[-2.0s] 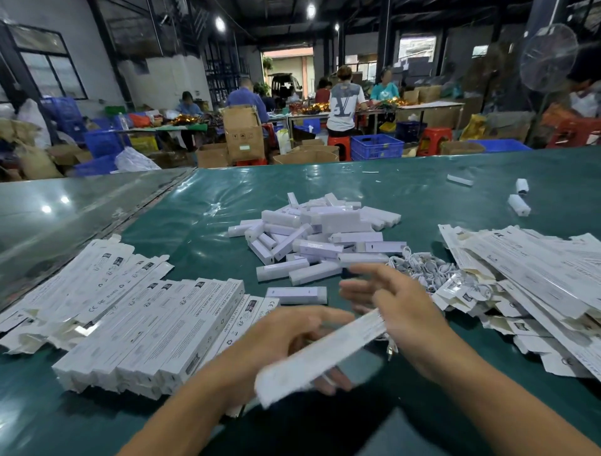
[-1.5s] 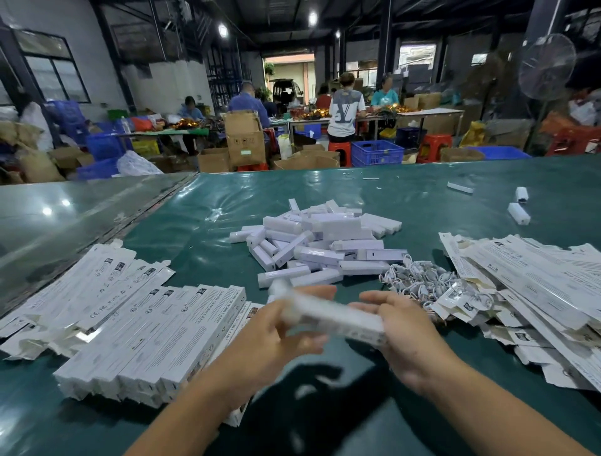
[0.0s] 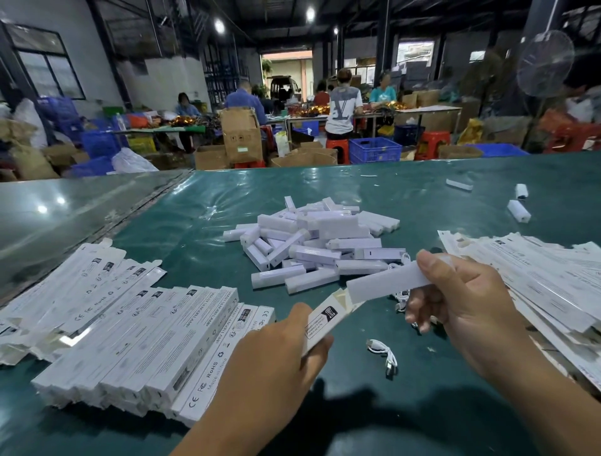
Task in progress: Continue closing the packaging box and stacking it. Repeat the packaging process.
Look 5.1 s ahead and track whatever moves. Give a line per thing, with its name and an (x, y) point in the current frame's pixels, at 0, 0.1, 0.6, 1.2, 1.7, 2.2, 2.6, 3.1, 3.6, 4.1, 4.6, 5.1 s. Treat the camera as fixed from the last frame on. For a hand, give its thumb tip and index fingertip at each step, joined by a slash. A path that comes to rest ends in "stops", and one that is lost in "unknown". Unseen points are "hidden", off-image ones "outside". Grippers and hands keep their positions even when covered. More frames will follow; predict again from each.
long white printed packaging box: (324, 322) (320, 321) (335, 334) (320, 314) (308, 321) (307, 327) (316, 323) (350, 324) (353, 335) (350, 332) (341, 326) (341, 333)
white sensor light bar: (399, 279) (395, 282) (377, 298) hidden hidden hidden hidden hidden hidden hidden hidden hidden
coiled white data cable: (383, 354) (383, 354) (383, 354) (383, 354) (360, 334) (360, 326) (360, 318) (391, 280) (389, 301) (382, 295) hidden hidden
left hand: (337, 335)/(313, 333) (336, 335)/(312, 333) (358, 355)/(341, 337) (350, 333)/(335, 329) (344, 324)/(339, 329) (355, 345)/(336, 345) (345, 328)/(334, 344) (356, 348)/(332, 355) (361, 356)/(339, 357) (354, 356)/(343, 363) (354, 344)/(331, 356) (377, 359)/(361, 331)
right hand: (423, 253)/(406, 286) (418, 259)/(404, 292) (406, 269)/(377, 276) (374, 378)/(387, 342) (358, 339)/(361, 334) (341, 345)/(347, 352) (358, 323)/(364, 327) (398, 286)/(398, 281) (391, 298)/(387, 296) (378, 302)/(382, 297) (377, 290)/(369, 289) (379, 307)/(355, 280)

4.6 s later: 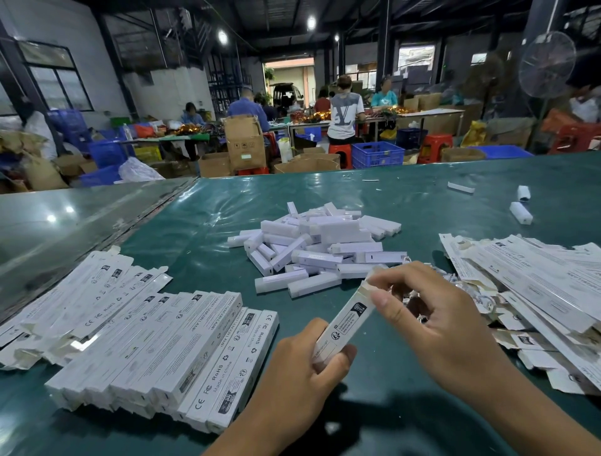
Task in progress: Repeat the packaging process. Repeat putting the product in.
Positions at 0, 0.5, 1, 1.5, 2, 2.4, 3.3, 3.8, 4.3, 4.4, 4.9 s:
long white printed packaging box: (342, 328) (339, 335) (332, 355) (336, 358) (338, 364) (337, 364) (369, 319) (352, 321) (259, 307) (244, 313) (247, 305)
left hand: (354, 346)/(331, 358) (375, 360)/(360, 333) (343, 337)/(330, 296) (349, 340)/(329, 298) (357, 349)/(336, 301) (351, 340)/(346, 301) (342, 340)/(343, 319) (346, 343)/(332, 295) (271, 308)/(251, 316) (249, 309)/(228, 318) (264, 311)/(250, 293)
right hand: (375, 293)/(367, 292) (376, 309)/(353, 283) (377, 323)/(352, 303) (370, 305)/(336, 298) (362, 305)/(351, 303) (363, 309)/(346, 299) (416, 281)/(407, 291) (396, 281)/(382, 306) (398, 272)/(385, 288) (399, 273)/(385, 287) (443, 279)/(455, 266)

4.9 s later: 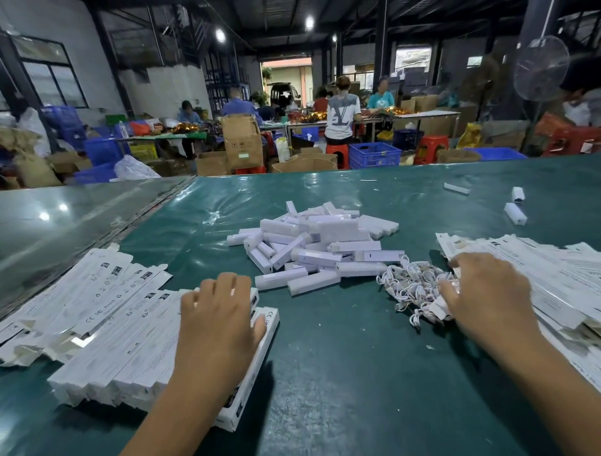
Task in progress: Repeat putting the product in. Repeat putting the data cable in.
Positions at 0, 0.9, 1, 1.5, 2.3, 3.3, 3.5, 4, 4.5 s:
long white printed packaging box: (250, 301) (222, 337) stops
long white printed packaging box: hidden (451, 299) (412, 313) (336, 308) (339, 306) (347, 316) (347, 319) (352, 323) (345, 324)
left hand: (265, 308)/(252, 290) (354, 356)/(346, 337) (361, 349)/(350, 321) (346, 324)/(341, 325) (341, 324)/(343, 303) (352, 335)/(355, 311) (357, 341)/(359, 311) (356, 340)/(360, 308) (355, 342)/(354, 318)
right hand: (440, 277)/(452, 265) (446, 274)/(439, 253) (402, 288)/(403, 264) (366, 310)/(361, 309) (386, 295)/(374, 280) (380, 283)/(369, 293) (378, 294)/(378, 287) (375, 293)/(343, 284) (374, 295)/(346, 272)

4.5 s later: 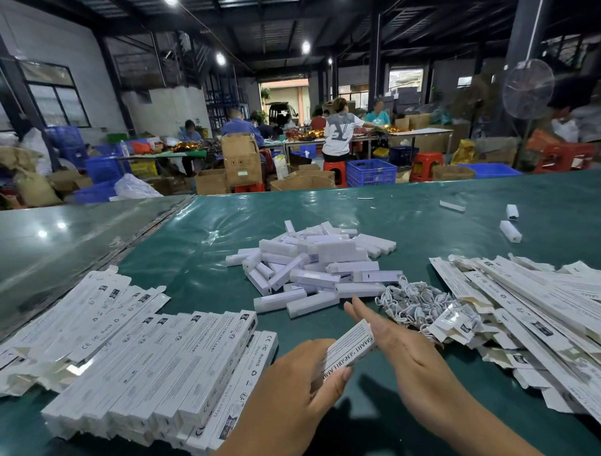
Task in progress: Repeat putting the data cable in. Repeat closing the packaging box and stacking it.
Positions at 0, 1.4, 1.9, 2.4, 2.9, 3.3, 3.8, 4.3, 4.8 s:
long white printed packaging box: (345, 351) (359, 376) (315, 356) (306, 363) (320, 332) (332, 337) (364, 364) (312, 331) (320, 356)
white sensor light bar: (377, 276) (377, 276) (377, 276) (383, 255) (409, 338) (407, 361) (403, 355) (372, 331) (366, 338)
left hand: (355, 369)/(354, 343) (356, 394)/(351, 344) (311, 326)/(310, 314) (339, 347)/(329, 330) (341, 357)/(332, 347) (347, 361)/(334, 353) (404, 420)/(375, 362) (345, 361)/(335, 328) (327, 367)/(329, 331)
right hand: (372, 322)/(345, 297) (391, 337)/(355, 305) (384, 267)/(387, 267) (381, 258)/(384, 261) (391, 305)/(384, 296) (403, 315)/(389, 335) (413, 291)/(409, 306) (409, 291)/(378, 312) (382, 340)/(369, 319)

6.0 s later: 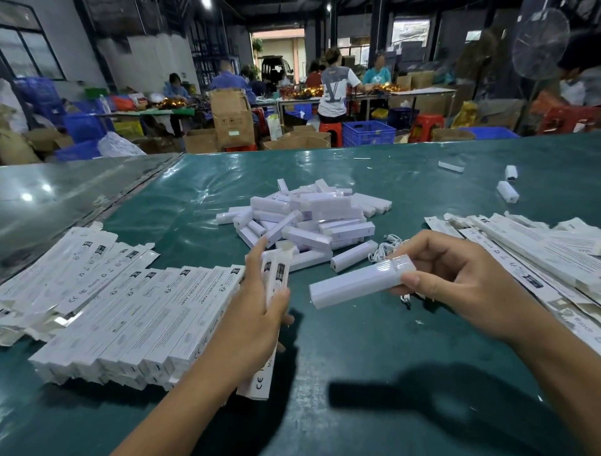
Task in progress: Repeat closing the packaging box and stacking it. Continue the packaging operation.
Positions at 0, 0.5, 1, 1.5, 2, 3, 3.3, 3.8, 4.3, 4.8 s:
long white printed packaging box: (269, 322) (330, 289) (337, 301) (307, 281) (321, 294) (315, 280) (311, 279) (314, 281) (313, 279) (302, 320)
white sensor light bar: (362, 282) (340, 322) (347, 328) (371, 271) (384, 250) hidden hidden hidden hidden hidden
coiled white data cable: hidden hidden hidden hidden hidden hidden hidden hidden (402, 294) (352, 312)
left hand: (292, 284)/(289, 242) (359, 336)/(331, 322) (360, 341)/(336, 322) (338, 308)/(318, 242) (330, 317)/(318, 300) (333, 298)/(320, 293) (332, 293)/(317, 287) (338, 298)/(328, 283) (336, 296)/(328, 284) (336, 293)/(332, 295)
right hand: (401, 278)/(394, 267) (360, 309)/(353, 296) (361, 323)/(356, 302) (410, 250)/(399, 244) (426, 227)/(410, 228) (403, 250)/(405, 237) (404, 268)/(414, 260) (428, 278)/(428, 276) (394, 288)/(397, 285) (342, 304)/(338, 299)

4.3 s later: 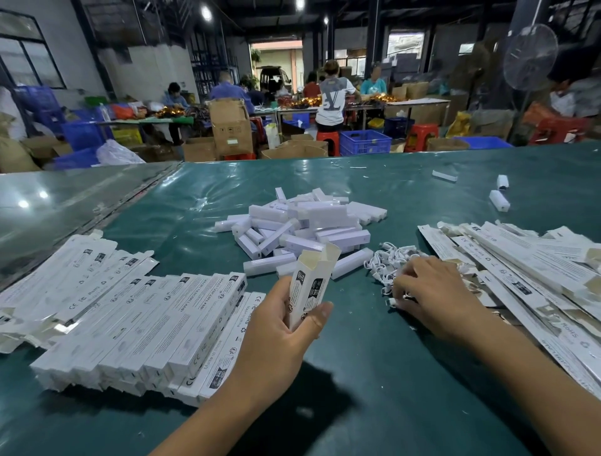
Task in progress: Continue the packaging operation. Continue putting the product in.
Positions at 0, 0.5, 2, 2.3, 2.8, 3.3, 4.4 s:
long white printed packaging box: (310, 286) (298, 325) (303, 283) (323, 305) (322, 313) (312, 298) (322, 325)
coiled white data cable: (396, 301) (347, 317) (366, 265) (352, 280) (343, 299) hidden hidden
left hand: (331, 302)/(324, 291) (331, 300)/(328, 302) (326, 296)/(315, 288) (343, 311)/(331, 309) (349, 318)/(341, 308) (336, 308)/(325, 298) (351, 320)/(332, 290)
right hand: (389, 295)/(392, 292) (337, 310)/(333, 305) (371, 274)/(372, 260) (362, 280)/(353, 264) (352, 293)/(344, 292) (353, 299)/(343, 275) (381, 271)/(349, 256)

